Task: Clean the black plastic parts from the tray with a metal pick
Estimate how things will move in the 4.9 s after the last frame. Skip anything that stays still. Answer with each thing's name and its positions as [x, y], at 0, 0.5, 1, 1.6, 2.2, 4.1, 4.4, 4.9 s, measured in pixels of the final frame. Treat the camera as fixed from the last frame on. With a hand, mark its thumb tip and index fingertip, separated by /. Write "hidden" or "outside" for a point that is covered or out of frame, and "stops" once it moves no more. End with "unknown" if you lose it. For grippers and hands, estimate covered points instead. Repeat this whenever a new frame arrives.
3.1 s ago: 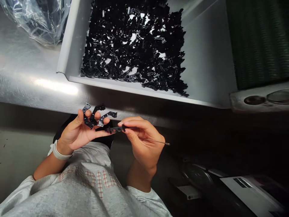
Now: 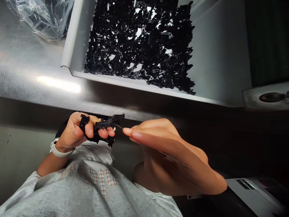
thin metal pick: [153, 146] [149, 136] [148, 133] [151, 133] [144, 112] [171, 167] [160, 141] [155, 134]
bunch of black plastic parts: [102, 126] [101, 121] [101, 118] [101, 119] [95, 121] [104, 128] [104, 124] [103, 121]
left hand: [78, 129]/[88, 143] [79, 123]/[90, 136] [80, 120]/[90, 132] [80, 121]/[89, 130] [68, 116]/[78, 128] [82, 129]/[83, 145] [83, 124]/[95, 137] [86, 120]/[92, 132]
right hand: [139, 133]/[126, 134] [131, 127]/[130, 125] [129, 122]/[128, 120] [129, 122]/[128, 124] [135, 117]/[128, 117] [134, 150]/[136, 142] [145, 132]/[139, 133] [140, 121]/[145, 125]

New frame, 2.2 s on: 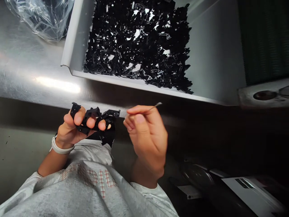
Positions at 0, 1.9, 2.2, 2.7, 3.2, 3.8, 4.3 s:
thin metal pick: [144, 110] [170, 163] [159, 138] [154, 131] [154, 129] [151, 128] [172, 136]
bunch of black plastic parts: [95, 119] [104, 126] [104, 122] [103, 119] stops
left hand: [69, 113]/[78, 126] [82, 127]/[83, 144] [83, 122]/[95, 135] [86, 118]/[92, 130] [92, 117]/[98, 127] [93, 115]/[97, 125] [92, 114]/[92, 125]
right hand: [135, 115]/[128, 115] [134, 147]/[135, 138] [144, 130]/[138, 130] [139, 119]/[144, 122] [135, 118]/[138, 123] [135, 118]/[134, 123] [150, 121]/[155, 128]

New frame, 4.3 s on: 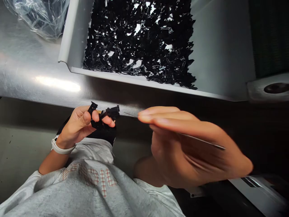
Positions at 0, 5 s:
thin metal pick: [174, 131] [181, 141]
bunch of black plastic parts: [103, 116] [110, 119]
left hand: [90, 111]/[92, 122] [103, 115]/[107, 122]

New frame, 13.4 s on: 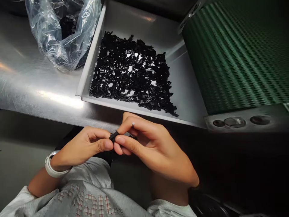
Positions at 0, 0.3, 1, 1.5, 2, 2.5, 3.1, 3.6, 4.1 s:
thin metal pick: [131, 127] [133, 126] [140, 128] [141, 128] [142, 127] [141, 127] [140, 130] [138, 126] [140, 165]
bunch of black plastic parts: [116, 137] [116, 135] [116, 132] [116, 135] [112, 134] [112, 134] [110, 132] [111, 129] [112, 129]
left hand: [116, 141]/[118, 158] [114, 140]/[116, 156] [108, 131]/[113, 144] [119, 150]/[124, 154] [101, 125]/[104, 139] [103, 126]/[102, 138] [98, 124]/[100, 134] [102, 122]/[104, 132] [101, 123]/[110, 127]
right hand: [113, 134]/[119, 145] [112, 133]/[118, 143] [130, 128]/[122, 137] [124, 127]/[117, 132] [124, 127]/[119, 127] [126, 126]/[120, 133] [127, 127]/[120, 136] [127, 125]/[120, 128] [115, 140]/[115, 136]

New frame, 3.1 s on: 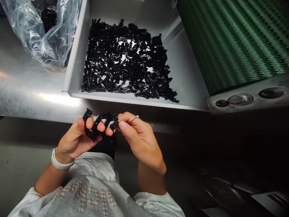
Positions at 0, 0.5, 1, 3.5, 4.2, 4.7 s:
thin metal pick: [133, 120] [131, 117] [133, 157] hidden [133, 180] hidden
left hand: [84, 118]/[91, 129] [88, 116]/[92, 126] [87, 117]/[98, 121] [95, 118]/[100, 126] [96, 115]/[100, 122] [99, 113]/[96, 120]
right hand: [117, 119]/[113, 129] [118, 116]/[113, 120] [108, 133]/[105, 130] unknown

